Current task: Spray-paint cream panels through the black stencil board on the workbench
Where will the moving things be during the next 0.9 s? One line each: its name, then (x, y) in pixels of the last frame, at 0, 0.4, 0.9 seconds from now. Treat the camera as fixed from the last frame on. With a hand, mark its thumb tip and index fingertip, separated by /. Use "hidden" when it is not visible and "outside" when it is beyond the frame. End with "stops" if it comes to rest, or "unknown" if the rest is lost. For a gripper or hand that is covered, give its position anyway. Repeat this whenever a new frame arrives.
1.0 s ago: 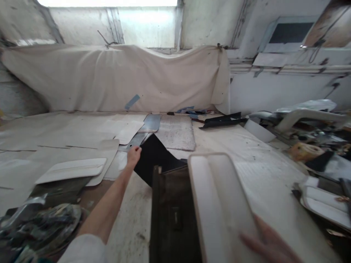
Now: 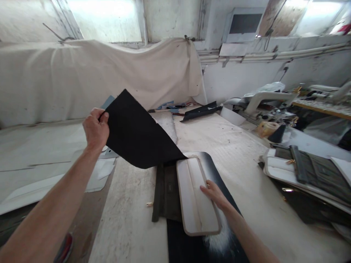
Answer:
flexible black masking sheet: (137, 134) (139, 134) (144, 142)
left hand: (108, 113)/(109, 112) (112, 116)/(111, 114) (113, 119)/(116, 119)
right hand: (200, 185)/(200, 185) (205, 186)/(207, 185) (186, 196)/(185, 181)

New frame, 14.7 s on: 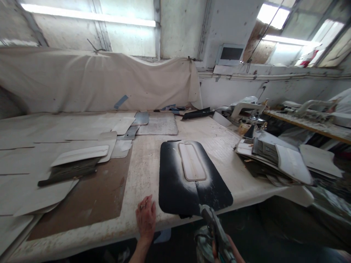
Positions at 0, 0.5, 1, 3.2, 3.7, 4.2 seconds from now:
metal spray gun with green hose: hidden hidden (247, 207) (198, 146) (193, 145) (198, 154)

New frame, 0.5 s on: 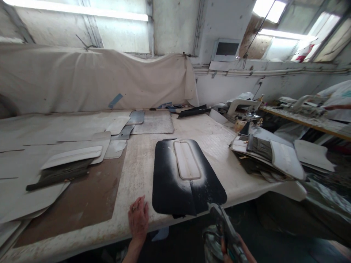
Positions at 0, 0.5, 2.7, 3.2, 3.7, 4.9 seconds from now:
metal spray gun with green hose: hidden (235, 209) (192, 148) (187, 148) (191, 157) (217, 195)

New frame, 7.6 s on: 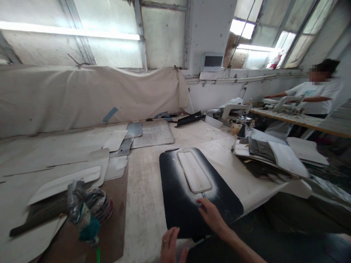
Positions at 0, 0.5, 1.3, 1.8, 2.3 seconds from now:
flexible black masking sheet: (175, 197) (175, 197) (164, 172) (163, 170) (155, 172)
cream panel with olive fabric pocket: (192, 171) (192, 171) (178, 159) (181, 163) (199, 160)
left hand: (183, 247)/(178, 229) (208, 226)/(205, 214) (161, 164)/(162, 165) (162, 156)/(163, 157) (138, 161)/(140, 162)
right hand: (201, 208)/(195, 203) (232, 208)/(226, 196) (233, 197)/(225, 190) (183, 159)/(183, 156) (204, 147)/(204, 146)

